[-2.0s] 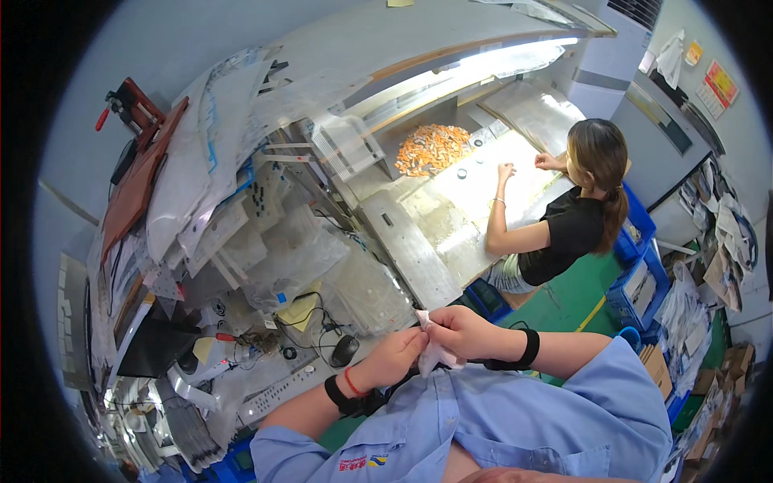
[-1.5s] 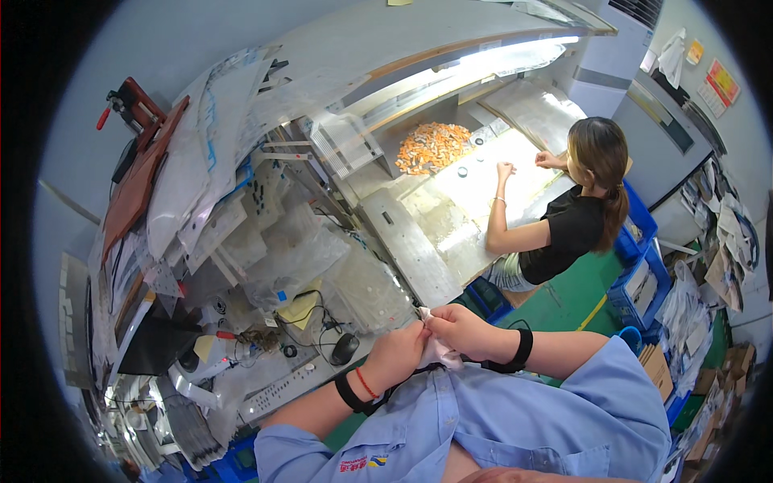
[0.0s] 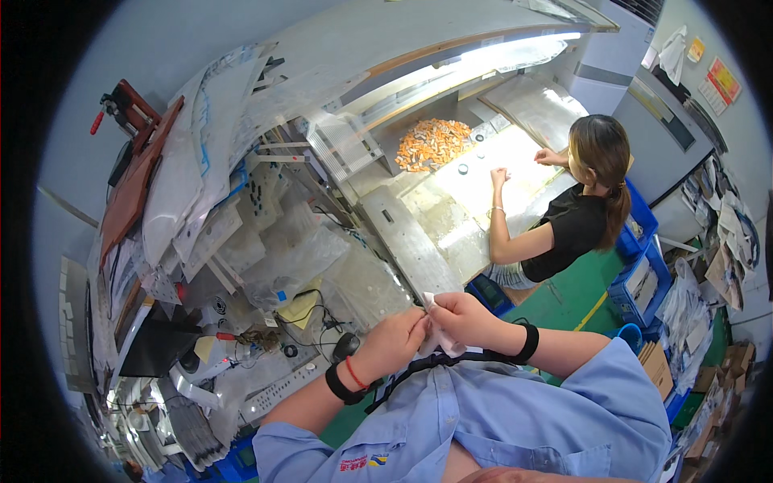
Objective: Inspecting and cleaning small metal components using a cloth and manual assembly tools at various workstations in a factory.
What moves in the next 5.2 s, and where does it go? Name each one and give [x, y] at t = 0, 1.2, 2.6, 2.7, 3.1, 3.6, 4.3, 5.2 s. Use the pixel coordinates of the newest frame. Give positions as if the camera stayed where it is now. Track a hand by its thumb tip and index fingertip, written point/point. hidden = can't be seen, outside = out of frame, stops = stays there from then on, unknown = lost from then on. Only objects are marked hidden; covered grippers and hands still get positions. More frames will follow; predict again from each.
white cleaning cloth: [438, 331] [442, 356] [440, 329] [439, 332] [440, 334] [439, 334] [438, 324] [433, 314]
slim metal craft knife: [423, 320] hidden [419, 330] [416, 328] [417, 333] [412, 333] [424, 319] [417, 326]
left hand: [424, 323]/[421, 323] [431, 345]/[428, 349] [427, 336]/[432, 333] [422, 333]/[425, 326] [422, 333]/[424, 317] [419, 338]/[422, 327] [424, 327]/[426, 321] [427, 326]/[429, 321]
right hand: [431, 308]/[431, 324] [430, 333]/[432, 351] [434, 318]/[438, 328] [434, 314]/[438, 328] [434, 313]/[431, 326] [437, 316]/[436, 329] [443, 310]/[428, 308] [435, 307]/[436, 308]

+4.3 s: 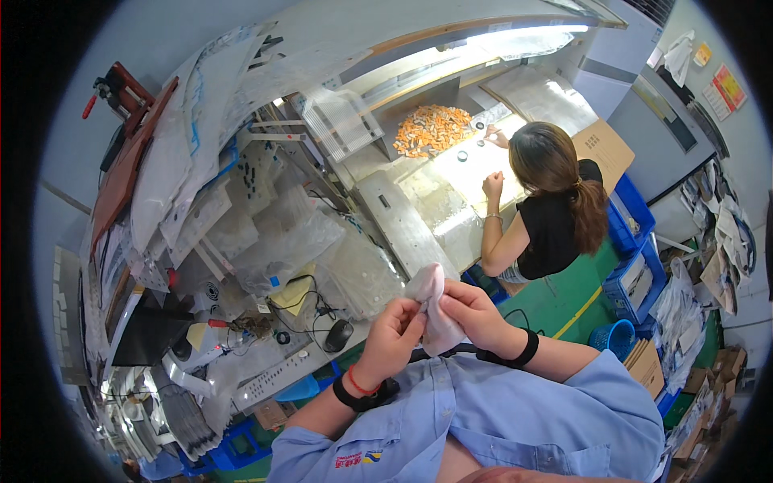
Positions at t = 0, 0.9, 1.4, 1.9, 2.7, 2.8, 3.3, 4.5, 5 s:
white cleaning cloth: [436, 314] [430, 304] [426, 289] [424, 292] [414, 239] [411, 242] [416, 246] stops
slim metal craft knife: [422, 308] [414, 315] [413, 306] [413, 287] [399, 286] [397, 286] [413, 288] [415, 305] [419, 315]
left hand: [422, 317]/[423, 311] [424, 316]/[427, 311] [422, 305]/[423, 300] [414, 294]/[419, 293] [404, 286]/[411, 287] [402, 288]/[408, 288] [415, 293]/[421, 293] [422, 311]/[420, 303] [427, 320]/[423, 306]
right hand: [442, 300]/[426, 297] [433, 297]/[434, 297] [430, 287]/[427, 286] [431, 268]/[420, 276] [420, 242]/[425, 231] [416, 244]/[419, 235] [420, 276]/[417, 278] [423, 292]/[425, 292] [428, 302]/[431, 299]

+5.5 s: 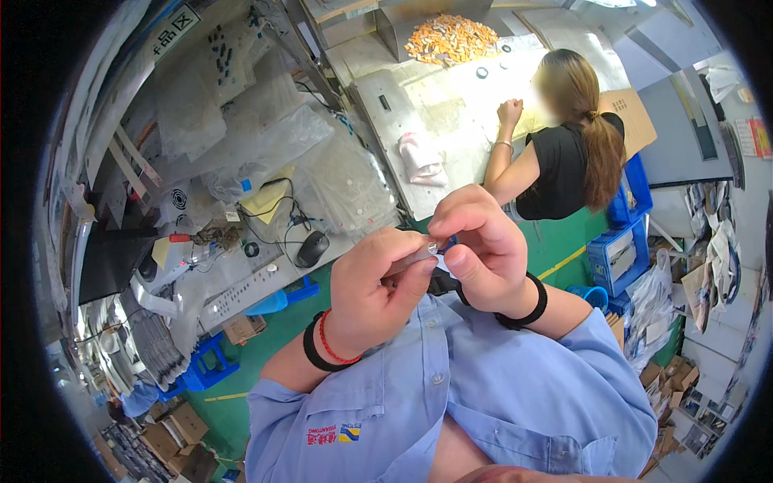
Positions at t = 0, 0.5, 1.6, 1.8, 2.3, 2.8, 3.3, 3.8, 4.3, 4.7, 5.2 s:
slim metal craft knife: [418, 255] [419, 261] [422, 258] [425, 254] [429, 247] [428, 241] [426, 242] [417, 240] [409, 243] [406, 238] [410, 228]
left hand: [429, 263]/[421, 244] [432, 267]/[423, 249] [432, 270]/[437, 252] [429, 265]/[439, 250] [432, 255]/[433, 242] [428, 251]/[427, 240] [425, 250]/[424, 241] [421, 251]/[424, 241] [411, 251]/[409, 238] [410, 246]/[410, 239] [412, 239]/[417, 234]
right hand: [445, 252]/[438, 228] [437, 269]/[436, 248] [440, 260]/[440, 244] [442, 249]/[442, 241] [445, 237]/[448, 233] [442, 235]/[445, 229] [441, 233]/[442, 227] [437, 232]/[427, 224] [449, 237]/[444, 223] [435, 227]/[435, 220] [429, 222]/[428, 219]

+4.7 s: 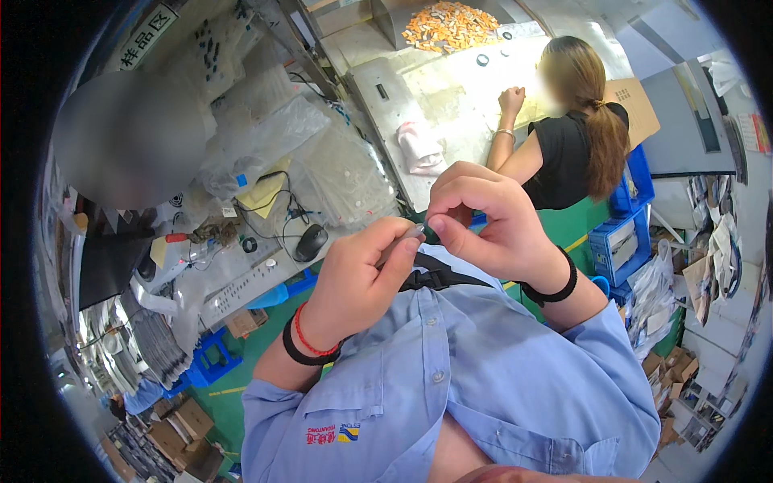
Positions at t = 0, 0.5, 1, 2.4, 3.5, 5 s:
white cleaning cloth: [422, 149] [422, 149] [422, 149] [418, 173] [426, 268] [434, 286]
slim metal craft knife: [407, 237] [411, 226] [409, 231] [391, 206] [412, 245] [414, 240]
left hand: [411, 245]/[411, 237] [413, 238]/[418, 232] [411, 241]/[410, 234] [386, 216]/[400, 224] [408, 264]/[403, 262] [404, 259]/[395, 249]
right hand: [438, 226]/[438, 219] [431, 221]/[430, 217] [437, 227]/[435, 217] [430, 160]/[429, 161] [427, 257]/[438, 256] [429, 233]/[433, 256]

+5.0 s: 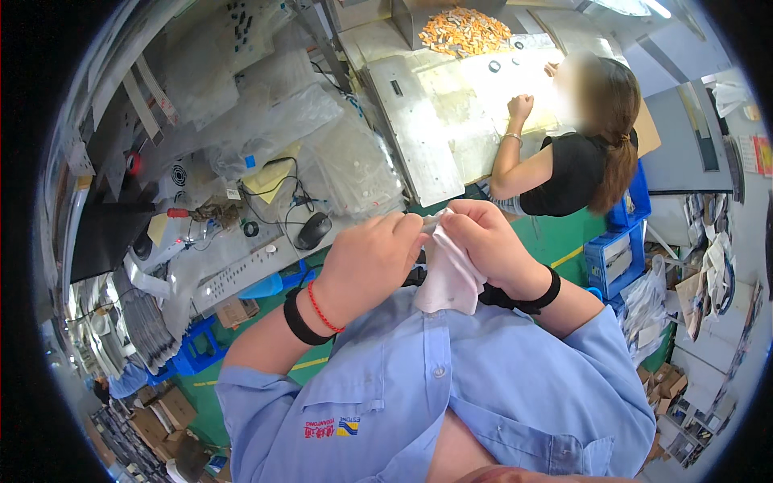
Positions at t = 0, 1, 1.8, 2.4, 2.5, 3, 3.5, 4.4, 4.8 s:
white cleaning cloth: [448, 268] [449, 280] [445, 247] [433, 229] [429, 228] [438, 249] [464, 238] [437, 240] [437, 248]
slim metal craft knife: [428, 225] [431, 235] hidden hidden hidden hidden [450, 229] hidden hidden
left hand: [416, 244]/[409, 233] [432, 241]/[429, 257] [434, 223]/[432, 251] [428, 214]/[438, 240] [425, 218]/[438, 243] [430, 238]/[422, 274] [448, 244]/[438, 287] [431, 270]/[426, 252] [428, 268]/[422, 258]
right hand: [444, 218]/[446, 241] [434, 231]/[436, 250] [436, 194]/[441, 222] [429, 193]/[432, 211] [425, 194]/[425, 213] [434, 214]/[428, 233] [482, 209]/[458, 222] [467, 254]/[452, 241] [457, 255]/[429, 246]

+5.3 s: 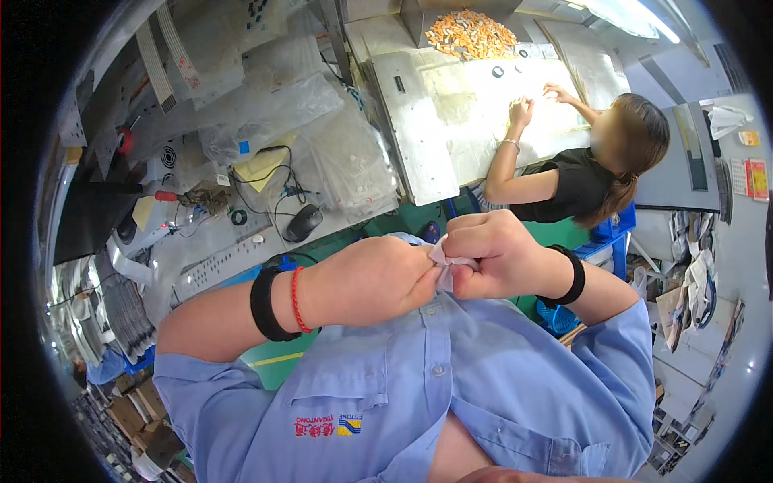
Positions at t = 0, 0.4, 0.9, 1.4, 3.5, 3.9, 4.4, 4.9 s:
white cleaning cloth: [446, 263] [450, 280] [466, 204] [430, 149] stops
slim metal craft knife: hidden hidden [392, 216] [384, 198] [436, 232] [435, 240] [430, 240] [431, 223]
left hand: [434, 277]/[425, 276] [435, 296]/[426, 304] [397, 218]/[387, 253] [379, 193]/[385, 225] [438, 242]/[431, 256] [439, 249]/[431, 252] [438, 250]/[438, 243] [431, 236]/[432, 227]
right hand: [458, 273]/[455, 265] [464, 287]/[462, 283] [483, 174]/[477, 184] [434, 140]/[441, 141] [455, 219]/[455, 219] [451, 235]/[447, 224] [453, 229]/[450, 223] [449, 223]/[446, 213]

